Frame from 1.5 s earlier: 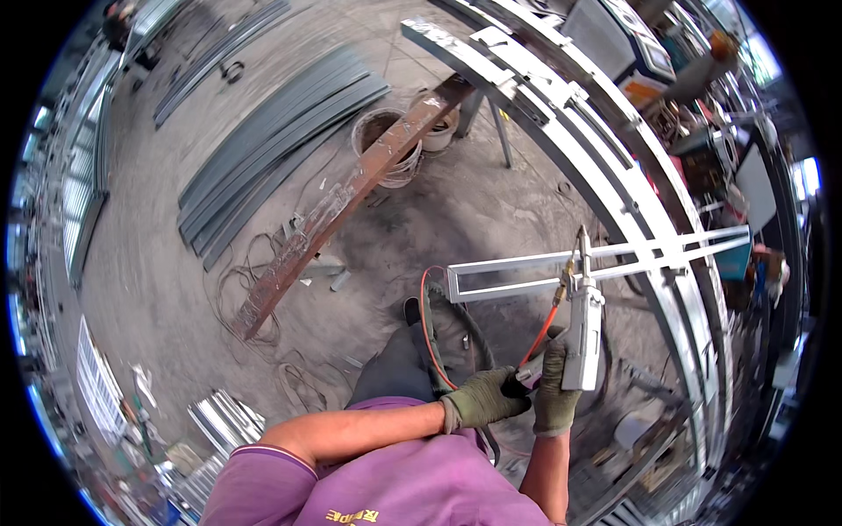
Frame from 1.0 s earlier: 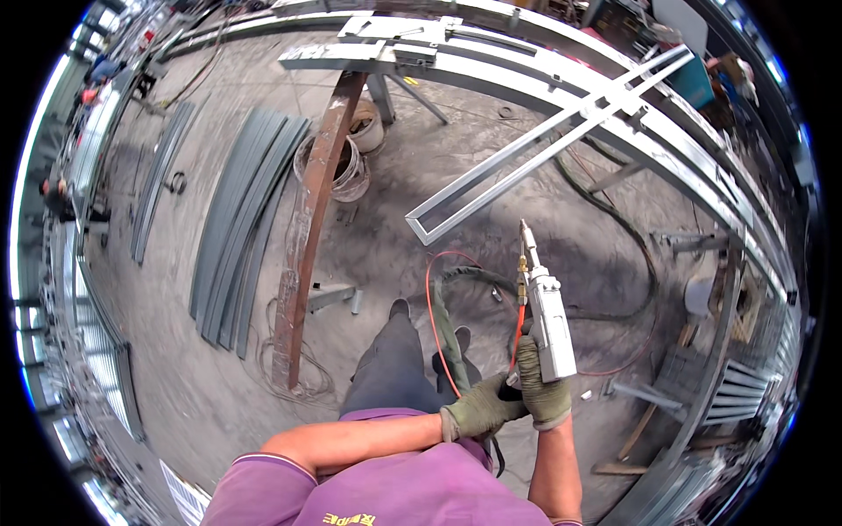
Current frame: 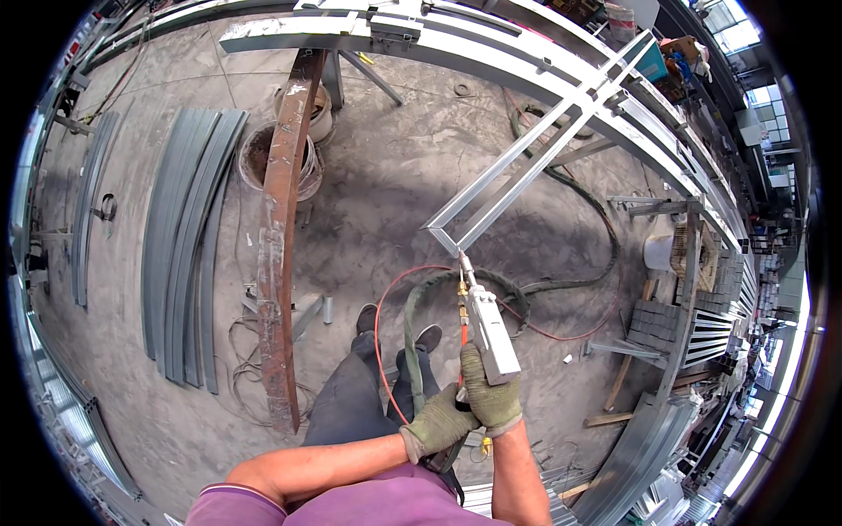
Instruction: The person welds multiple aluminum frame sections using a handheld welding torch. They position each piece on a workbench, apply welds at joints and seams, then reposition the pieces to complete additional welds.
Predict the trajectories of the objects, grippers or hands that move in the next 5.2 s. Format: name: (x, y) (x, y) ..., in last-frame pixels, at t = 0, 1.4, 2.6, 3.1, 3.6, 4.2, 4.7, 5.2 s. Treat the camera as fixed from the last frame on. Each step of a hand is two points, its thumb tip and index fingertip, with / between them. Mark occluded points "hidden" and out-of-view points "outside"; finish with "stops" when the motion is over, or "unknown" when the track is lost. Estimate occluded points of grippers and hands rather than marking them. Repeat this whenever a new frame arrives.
white handheld welding torch: (488, 329) (486, 326) (485, 330) (485, 334) (480, 338) (494, 350) (569, 359) (577, 343)
long rectangular aluminum frame: (566, 120) (566, 120) (566, 120) (566, 120) (566, 120) (566, 120) (590, 105) (579, 103)
left hand: (483, 417)/(471, 395) (486, 414)/(473, 394) (485, 417)/(472, 398) (482, 420)/(469, 401) (483, 423)/(469, 404) (485, 434)/(477, 414) (480, 253)/(468, 192) (470, 220)/(448, 185)
right hand: (461, 360)/(459, 350) (457, 351)/(463, 354) (453, 361)/(459, 359) (453, 362)/(461, 362) (454, 361)/(459, 365) (465, 375)/(473, 366) (533, 374)/(544, 364) (548, 356)/(553, 351)

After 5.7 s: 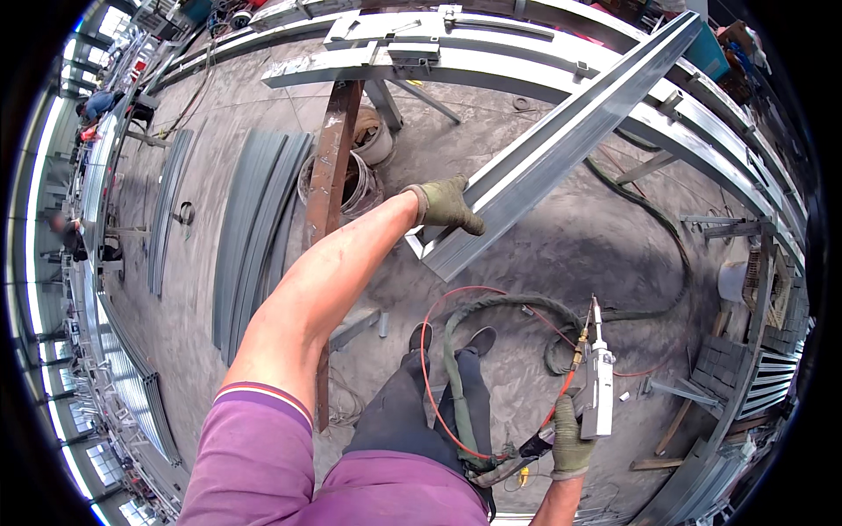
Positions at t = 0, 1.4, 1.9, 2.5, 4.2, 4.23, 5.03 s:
white handheld welding torch: (599, 385) (589, 341) (509, 318) (455, 328) (449, 323) (449, 323) (459, 324)
left hand: (479, 231)/(465, 195) (393, 247)/(387, 239) (540, 412)/(535, 385) (501, 406)/(503, 393) (495, 403)/(501, 393) stops
right hand: (561, 402)/(570, 392) (549, 371)/(558, 356) (472, 362)/(479, 347) (440, 375)/(445, 336) (432, 367)/(447, 335) (431, 367)/(446, 335) unknown

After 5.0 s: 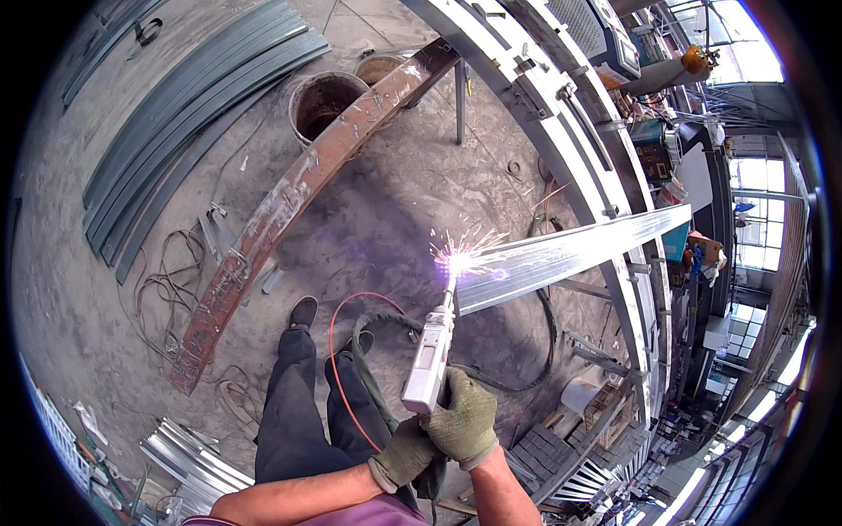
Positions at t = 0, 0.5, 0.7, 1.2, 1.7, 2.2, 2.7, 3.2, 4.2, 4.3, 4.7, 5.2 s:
white handheld welding torch: (430, 355) (430, 358) (430, 359) (431, 361) (431, 364) (431, 366) (431, 369) (432, 372) (432, 376) stops
left hand: (452, 444)/(449, 435) (451, 447)/(448, 437) (452, 448)/(449, 436) (451, 448)/(448, 439) (453, 453)/(446, 442) (454, 455)/(445, 443) (452, 458)/(446, 447) stops

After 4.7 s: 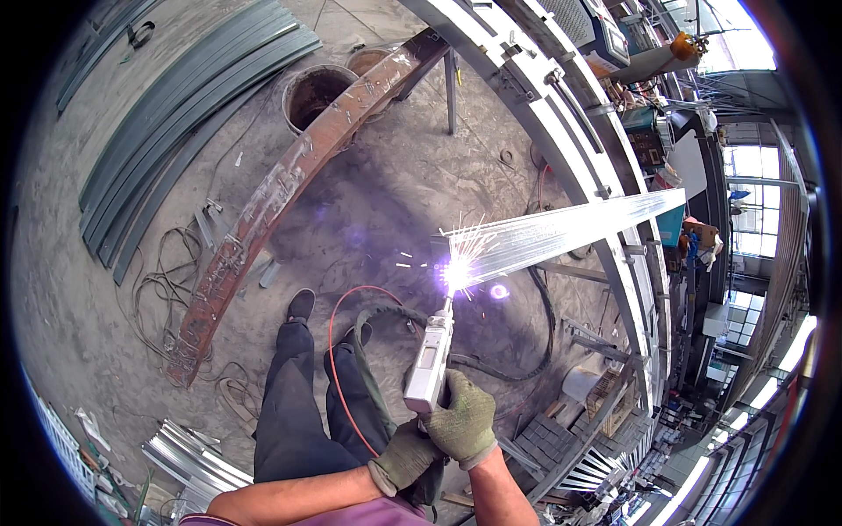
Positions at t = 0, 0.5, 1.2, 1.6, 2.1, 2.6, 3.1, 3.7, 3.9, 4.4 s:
white handheld welding torch: (430, 359) (432, 361) (433, 366) (432, 368) (433, 370) (434, 373) (425, 381) (430, 366) stops
left hand: (454, 446)/(448, 436) (455, 446)/(447, 436) (454, 450)/(445, 440) (454, 450)/(445, 442) (454, 452)/(445, 445) (454, 450)/(447, 449) (445, 464)/(437, 452) (449, 453)/(438, 433) stops
right hand: (416, 398)/(437, 382) (415, 400)/(437, 383) (413, 405)/(439, 383) (412, 406)/(439, 389) (413, 408)/(439, 389) (421, 404)/(439, 391) (410, 422)/(432, 396) (418, 414)/(439, 378) stops

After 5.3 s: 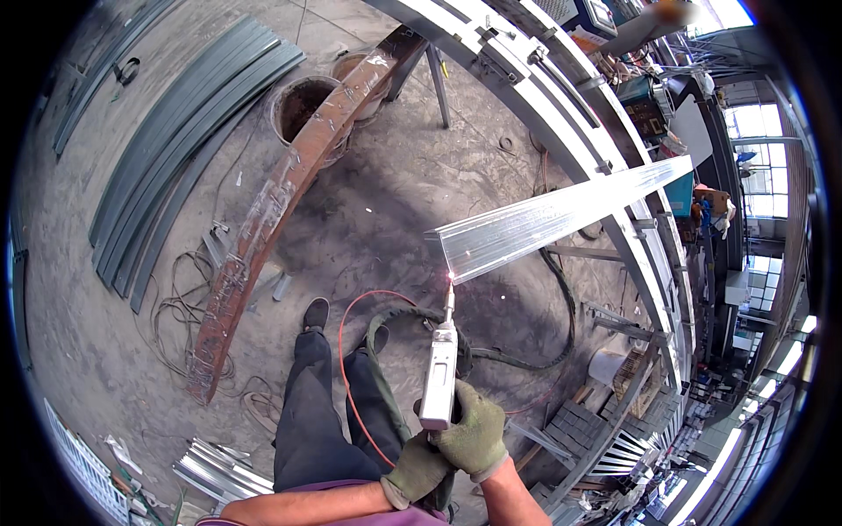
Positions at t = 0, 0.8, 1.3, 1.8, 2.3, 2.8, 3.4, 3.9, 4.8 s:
white handheld welding torch: (441, 372) (439, 370) (437, 369) (434, 368) (543, 366) (577, 416) (516, 430) (525, 404) (526, 401)
long rectangular aluminum frame: (578, 205) (578, 205) (578, 205) (578, 205) (578, 205) (619, 189) (629, 200) (635, 203) (625, 204)
left hand: (464, 453)/(453, 434) (464, 453)/(454, 434) (464, 451)/(454, 435) (456, 447)/(450, 433) (512, 456)/(508, 431) (479, 233)/(460, 190) (490, 259)/(466, 216) (475, 265)/(473, 206) (473, 229)/(474, 175)
right hand: (427, 416)/(441, 385) (426, 415)/(444, 384) (428, 415)/(444, 388) (430, 413)/(444, 388) (511, 406)/(526, 394) (543, 427)/(561, 415) (481, 433)/(495, 428) (490, 407)/(509, 405) (493, 413)/(509, 406)

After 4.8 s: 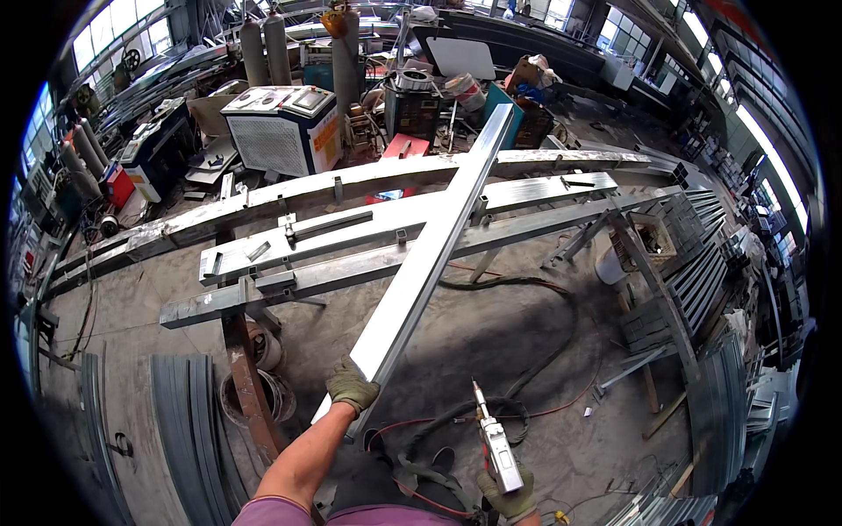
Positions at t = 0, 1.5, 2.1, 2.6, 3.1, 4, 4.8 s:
white handheld welding torch: (497, 448) (387, 489) (372, 487) (369, 484) (372, 481) (379, 477) (382, 478)
long rectangular aluminum frame: (435, 243) (407, 308) stops
left hand: (375, 386)/(342, 358) (448, 517)/(443, 509) (427, 516)/(429, 513) (423, 513)/(424, 512) (429, 510)/(429, 508) (440, 509)/(435, 502) (443, 510)/(436, 501)
right hand: (479, 477)/(488, 462) (392, 524)/(384, 496) (372, 518)/(373, 497) (369, 514)/(371, 495) (369, 512)/(372, 495) (379, 506)/(377, 490) (383, 506)/(381, 492)

